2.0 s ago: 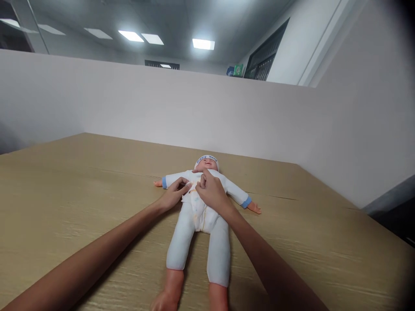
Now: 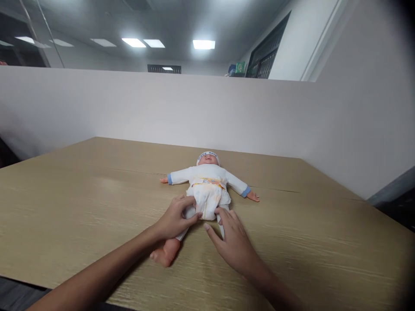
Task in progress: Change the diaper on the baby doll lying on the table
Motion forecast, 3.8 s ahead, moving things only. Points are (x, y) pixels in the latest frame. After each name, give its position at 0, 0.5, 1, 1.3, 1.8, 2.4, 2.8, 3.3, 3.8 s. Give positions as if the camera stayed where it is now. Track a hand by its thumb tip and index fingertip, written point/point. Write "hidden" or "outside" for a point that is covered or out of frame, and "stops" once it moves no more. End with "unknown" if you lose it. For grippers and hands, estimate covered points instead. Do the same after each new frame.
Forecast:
baby doll in white outfit: (207, 179) (207, 179) (207, 179) (207, 179) (207, 179) (209, 180) (206, 181) outside outside
white disposable diaper: (207, 200) (208, 201) (207, 202) (207, 200) (209, 201) (209, 203) (206, 208) (217, 295) outside
left hand: (202, 213)/(196, 213) (201, 209)/(190, 200) (202, 205)/(195, 209) (199, 200)/(196, 206) (195, 204)/(193, 202) (189, 178)/(184, 173) (187, 183)/(179, 180) outside outside
right hand: (209, 223)/(211, 217) (217, 212)/(224, 210) (215, 212)/(216, 215) (217, 209)/(219, 212) (226, 213)/(224, 213) (230, 185)/(231, 177) (231, 184)/(230, 181) outside outside

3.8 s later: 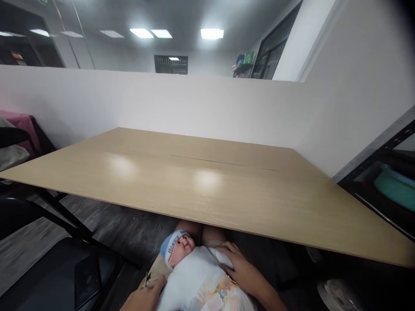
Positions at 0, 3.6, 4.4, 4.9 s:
baby doll in white outfit: (198, 278) (189, 274) (188, 271) (204, 262)
white disposable diaper: (224, 296) (220, 249) hidden hidden
left hand: (190, 259)/(193, 249) (247, 306)/(244, 298) unknown
right hand: (224, 264)/(213, 249) (242, 253)/(240, 244) (203, 250)/(197, 243) (227, 238)/(223, 224)

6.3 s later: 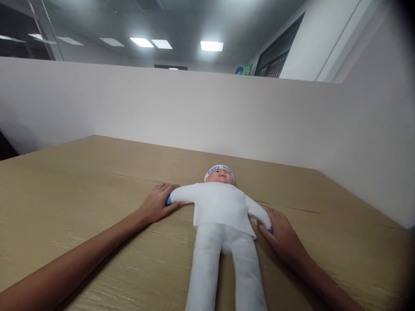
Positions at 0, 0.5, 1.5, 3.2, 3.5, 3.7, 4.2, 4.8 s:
baby doll in white outfit: (222, 212) (217, 181) (218, 187) stops
left hand: (183, 202)/(181, 190) (185, 179)/(184, 170) unknown
right hand: (259, 221)/(256, 209) (248, 191)/(248, 181) unknown

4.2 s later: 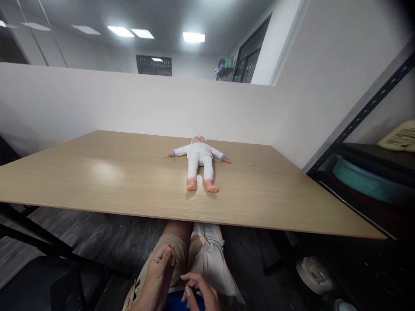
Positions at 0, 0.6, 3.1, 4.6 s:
left hand: (170, 245)/(169, 256) (177, 255)/(181, 253) (171, 251)/(171, 268) (181, 254)/(180, 267)
right hand: (189, 284)/(182, 276) (193, 262)/(191, 258) (192, 263)/(189, 269) (192, 252)/(187, 255)

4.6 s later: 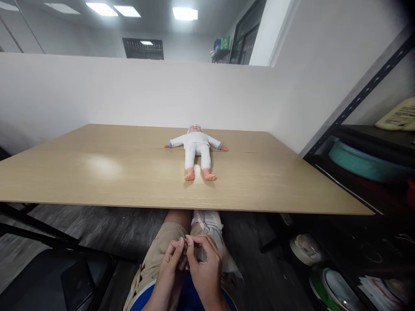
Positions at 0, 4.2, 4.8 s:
left hand: (182, 241)/(181, 251) (161, 229)/(158, 211) (175, 230)/(172, 224)
right hand: (192, 238)/(187, 241) (224, 235)/(223, 234) (207, 242)/(204, 236)

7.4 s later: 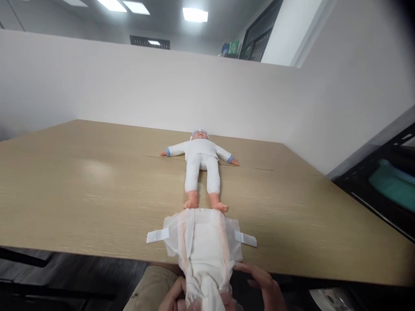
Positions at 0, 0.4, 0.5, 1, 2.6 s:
white disposable diaper: hidden (206, 233) (207, 234) (207, 230) (200, 185)

